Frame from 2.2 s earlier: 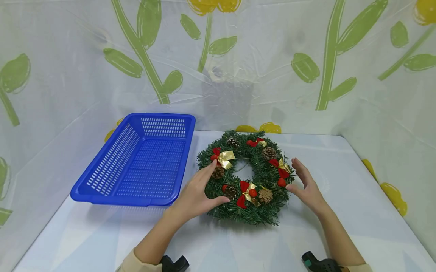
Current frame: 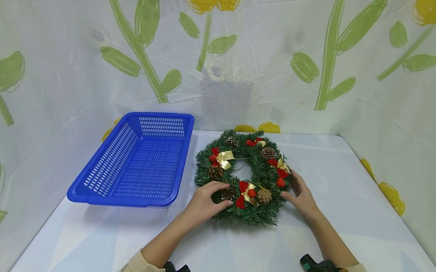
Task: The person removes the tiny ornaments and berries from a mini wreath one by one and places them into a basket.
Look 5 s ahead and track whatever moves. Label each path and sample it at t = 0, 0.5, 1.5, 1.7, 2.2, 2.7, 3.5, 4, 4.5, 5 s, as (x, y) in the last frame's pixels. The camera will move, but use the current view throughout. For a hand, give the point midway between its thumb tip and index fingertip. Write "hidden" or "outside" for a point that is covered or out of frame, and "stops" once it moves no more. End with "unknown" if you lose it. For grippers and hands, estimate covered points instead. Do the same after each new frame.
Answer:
small dark pine cone: (228, 194) (225, 192) (226, 184) (224, 182) (218, 176) (208, 170) (184, 161) (168, 150) (154, 139) (153, 129)
left hand: (230, 196) (228, 193) (225, 185) (223, 184) (216, 179) (206, 173) (183, 165) (166, 153) (152, 140) (148, 129)

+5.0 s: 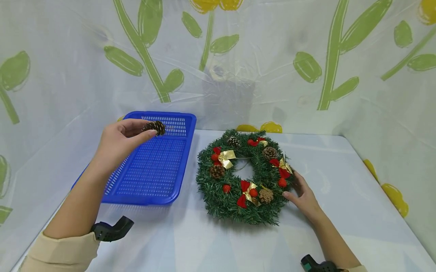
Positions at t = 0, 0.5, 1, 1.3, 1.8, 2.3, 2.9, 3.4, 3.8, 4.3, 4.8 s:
small dark pine cone: (155, 128) (150, 118) (149, 105) (153, 102) (157, 111) (165, 125) (169, 137) (174, 144) stops
left hand: (150, 128) (144, 118) (145, 106) (149, 102) (154, 112) (161, 125) (166, 137) (171, 145) (171, 145) (171, 144) (167, 137)

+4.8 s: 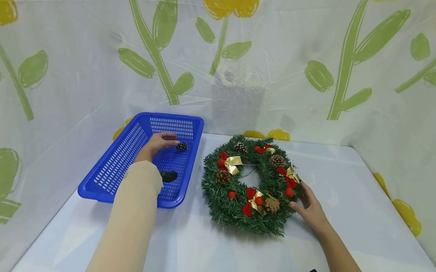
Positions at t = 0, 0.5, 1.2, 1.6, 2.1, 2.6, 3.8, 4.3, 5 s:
left hand: (175, 138) (168, 127) (174, 120) (178, 118) (189, 121) (197, 120) (218, 148) (225, 162) (226, 175)

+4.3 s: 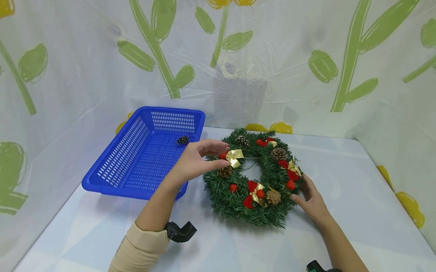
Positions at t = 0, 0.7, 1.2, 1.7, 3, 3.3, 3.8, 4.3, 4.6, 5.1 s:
left hand: (225, 155) (227, 169) (232, 175) (237, 181) (233, 190) (234, 188) stops

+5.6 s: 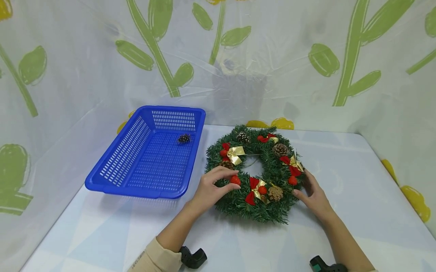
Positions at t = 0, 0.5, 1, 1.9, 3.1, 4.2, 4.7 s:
small red berry: (235, 181) (232, 172) (222, 159) (206, 134) (178, 125) (166, 124) (170, 134)
left hand: (237, 183) (235, 173) (226, 160) (207, 135) (178, 126) (166, 124) (170, 133)

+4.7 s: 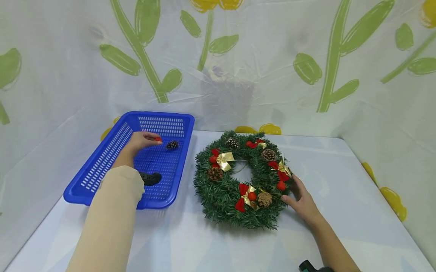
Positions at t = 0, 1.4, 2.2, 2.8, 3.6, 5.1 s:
left hand: (158, 139) (158, 146) (158, 143) (158, 138) (162, 137) (189, 127)

